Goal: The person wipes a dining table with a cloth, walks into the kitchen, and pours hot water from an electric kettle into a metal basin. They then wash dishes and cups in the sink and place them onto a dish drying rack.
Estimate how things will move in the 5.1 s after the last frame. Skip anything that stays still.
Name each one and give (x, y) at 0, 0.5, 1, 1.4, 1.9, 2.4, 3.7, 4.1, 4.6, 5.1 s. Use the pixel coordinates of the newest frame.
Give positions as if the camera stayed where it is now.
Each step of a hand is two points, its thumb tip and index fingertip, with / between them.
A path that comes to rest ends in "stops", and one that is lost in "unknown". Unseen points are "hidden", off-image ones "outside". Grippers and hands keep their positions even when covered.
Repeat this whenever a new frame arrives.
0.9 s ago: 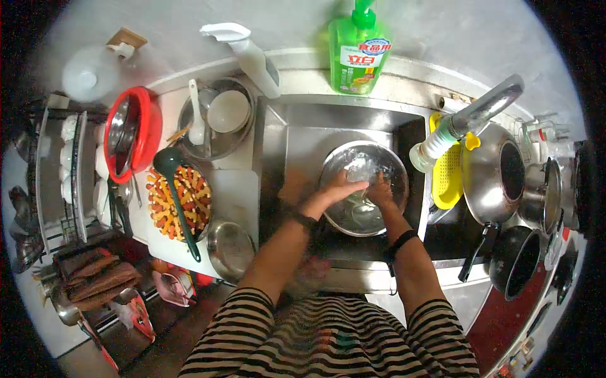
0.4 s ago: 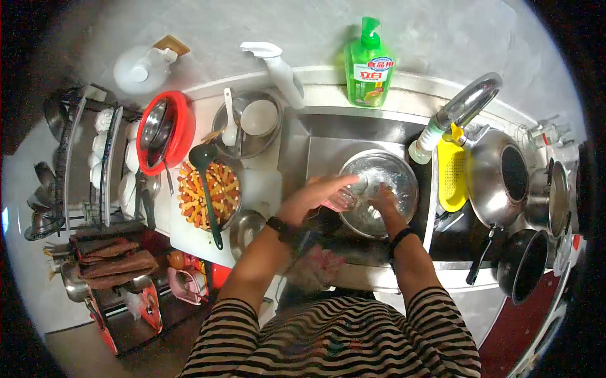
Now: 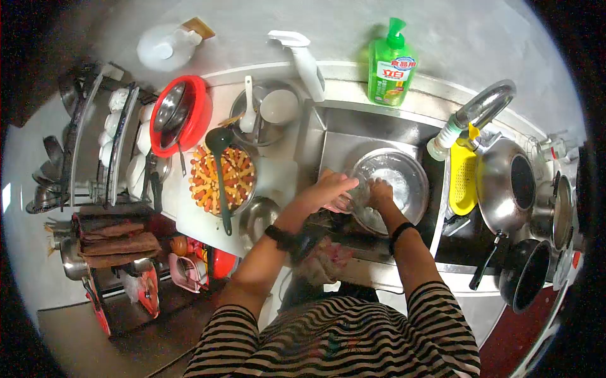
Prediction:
clear drinking glass: (345, 198) (340, 197) (284, 200) (157, 237) (139, 262) (131, 244) (110, 222) (107, 206) (92, 176) hidden
clear drinking glass: (375, 192) (394, 185) (377, 202) (188, 241) (73, 224) (96, 178) (86, 193) (86, 193) hidden hidden
left hand: (355, 182)/(349, 186) (349, 192)/(336, 172) (279, 198)/(287, 170) (154, 239)/(155, 224) (132, 262)/(137, 251) (125, 243)/(132, 232) (114, 216)/(121, 207) (111, 209)/(117, 197) (118, 215)/(124, 203) (130, 224)/(136, 213)
right hand: (368, 203)/(372, 181) (395, 196)/(394, 168) (398, 186)/(392, 170) (224, 209)/(246, 173) (80, 200)/(86, 180) (97, 170)/(92, 161) (102, 221)/(97, 227) (101, 211)/(99, 212) (93, 183)/(88, 171) (96, 182)/(87, 181)

